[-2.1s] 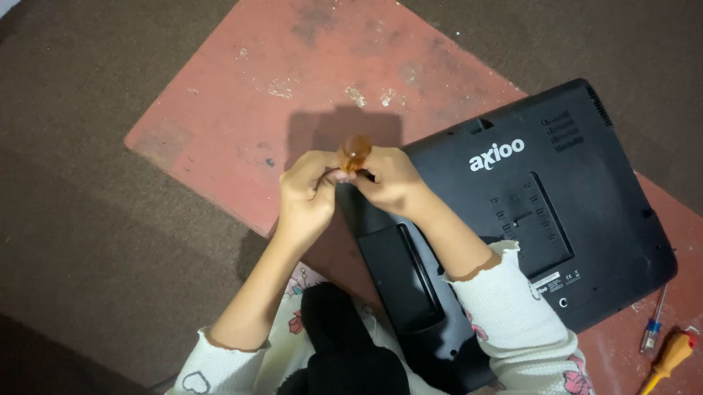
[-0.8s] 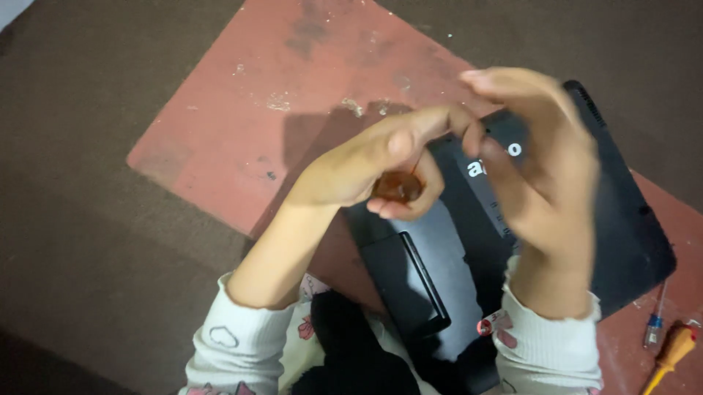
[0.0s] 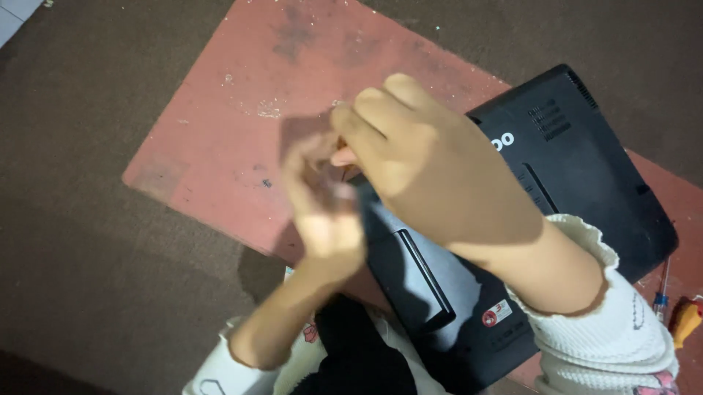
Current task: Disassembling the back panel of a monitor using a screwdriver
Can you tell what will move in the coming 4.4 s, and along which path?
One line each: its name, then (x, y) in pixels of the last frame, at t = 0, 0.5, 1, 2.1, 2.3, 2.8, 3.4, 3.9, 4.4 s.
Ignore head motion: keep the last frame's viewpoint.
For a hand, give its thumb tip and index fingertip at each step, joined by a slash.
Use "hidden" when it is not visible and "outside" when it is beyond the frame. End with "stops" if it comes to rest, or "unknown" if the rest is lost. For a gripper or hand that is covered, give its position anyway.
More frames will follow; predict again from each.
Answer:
large screwdriver with translucent amber handle: (345, 157) (346, 154) (354, 165) (355, 163) (348, 186) (324, 167) (347, 134) (369, 151) (389, 150)
left hand: (310, 150)/(326, 144) (369, 163)/(344, 165) (372, 167)/(341, 141) (340, 166)/(359, 167) (336, 168)/(345, 191) (327, 170)/(343, 162) (234, 172)/(242, 165) (253, 183)/(273, 185) (265, 184)/(265, 183)
right hand: (337, 134)/(344, 118) (388, 157)/(335, 98) (343, 133)/(394, 138) (347, 172)/(340, 134) (349, 191)/(345, 193) (302, 189)/(305, 153) (313, 143)/(343, 136) (336, 174)/(356, 165) (346, 172)/(338, 173)

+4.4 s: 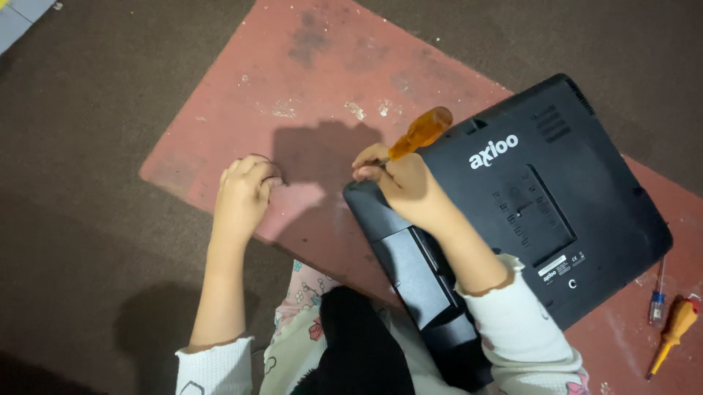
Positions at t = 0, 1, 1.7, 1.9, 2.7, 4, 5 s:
large screwdriver with translucent amber handle: (402, 147) (500, 190) outside outside (528, 203) (523, 187) (436, 199)
left hand: (278, 181)/(277, 180) (393, 139)/(396, 150) (406, 192)/(416, 184) (400, 243)/(400, 249) (383, 191)/(391, 205) (369, 195)/(383, 187) (396, 204)/(397, 197)
right hand: (361, 167)/(352, 168) (416, 167)/(419, 175) (660, 274)/(643, 267) (672, 250)/(656, 242) (468, 200)/(445, 201) (465, 193)/(445, 199) (411, 203)/(428, 222)

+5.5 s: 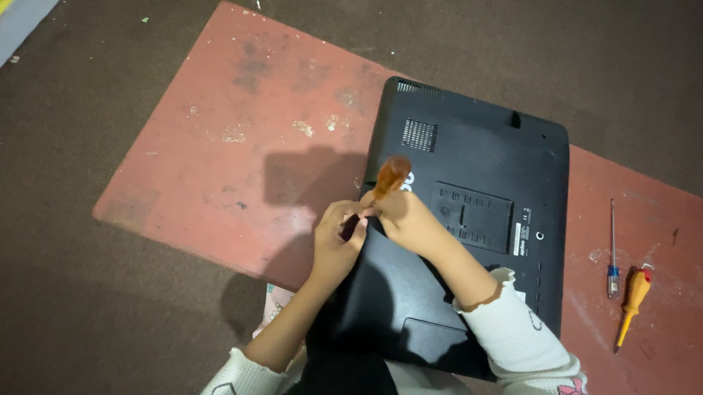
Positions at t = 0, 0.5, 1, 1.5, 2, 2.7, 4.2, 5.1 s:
large screwdriver with translucent amber handle: (384, 187) (344, 209) (398, 200) (418, 199) (405, 204) (378, 205) (385, 194) (365, 176)
left hand: (364, 219)/(362, 215) (347, 224)/(352, 216) (345, 220)/(353, 206) (345, 221)/(354, 206) (346, 222)/(354, 207) (359, 213)/(360, 215) (350, 212)/(353, 205) (392, 174)/(365, 153)
right hand: (369, 209)/(368, 217) (349, 215)/(355, 226) (355, 213)/(373, 212) (363, 207)/(367, 206) (365, 210)/(368, 212) (363, 209)/(362, 212) (357, 205)/(366, 218) (372, 210)/(389, 229)

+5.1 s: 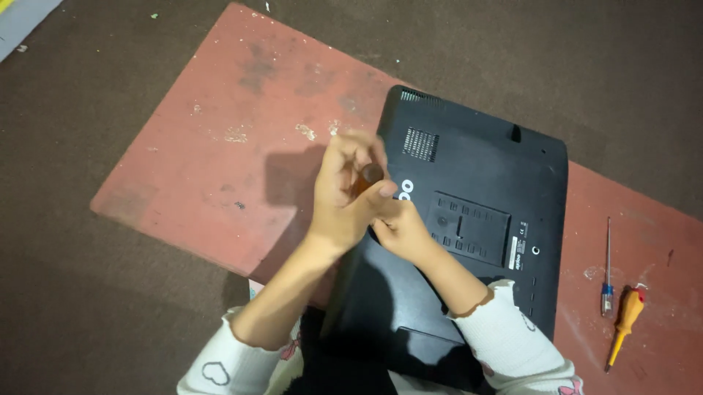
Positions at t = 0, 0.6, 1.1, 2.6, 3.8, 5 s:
large screwdriver with translucent amber handle: (367, 181) (405, 179) (406, 190) (395, 205) (370, 191) hidden
left hand: (394, 181)/(369, 159) (393, 157)/(415, 193) (398, 214)/(392, 167) (426, 233)/(393, 221) (373, 207)/(369, 181) (358, 198)/(379, 203)
right hand: (372, 216)/(388, 235) (448, 185)/(438, 141) (423, 196)/(407, 182) (432, 217)/(406, 207) (348, 196)/(399, 189) (372, 192)/(384, 187)

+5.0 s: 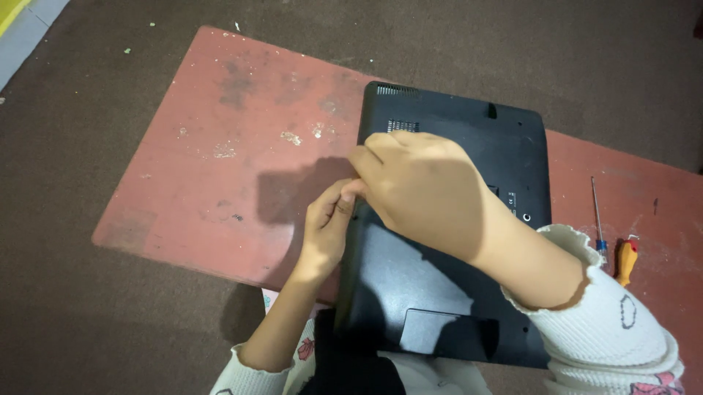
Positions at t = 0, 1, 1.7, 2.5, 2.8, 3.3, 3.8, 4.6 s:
large screwdriver with translucent amber handle: hidden (511, 270) (512, 282) (510, 284) (510, 284) (509, 283) (519, 279) (553, 229)
left hand: (349, 190)/(369, 193) (372, 224)/(367, 196) (365, 220)/(364, 205) (366, 220)/(363, 207) (365, 219)/(363, 206) (364, 220)/(361, 197) (362, 231)/(359, 219) (371, 298)/(374, 290)
right hand: (360, 180)/(370, 174) (492, 247)/(490, 230) (509, 276)/(500, 256) (504, 274)/(499, 254) (505, 275)/(500, 250) (504, 275)/(499, 251) (508, 269)/(504, 246) (545, 218)/(540, 196)

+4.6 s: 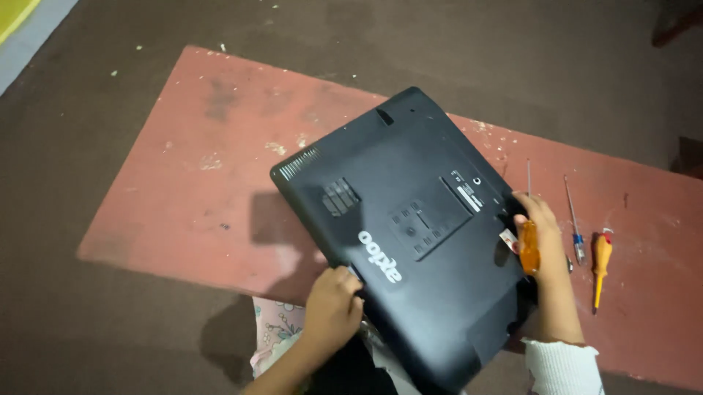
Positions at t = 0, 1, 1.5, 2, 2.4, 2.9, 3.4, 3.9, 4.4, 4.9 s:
black Axioo monitor: (424, 230) (427, 245) (426, 246) stops
large screwdriver with translucent amber handle: (528, 225) hidden hidden hidden (473, 192) (317, 163) (319, 177) (312, 180) (312, 184) (309, 188)
left hand: (357, 301)/(360, 292) (384, 340)/(372, 336) (380, 341)/(369, 338) (362, 325)/(368, 320) (215, 231)/(214, 220) (215, 234)/(215, 231) (261, 245)/(273, 248) (263, 244)/(274, 248) (261, 243)/(273, 246) (255, 242)/(265, 232)

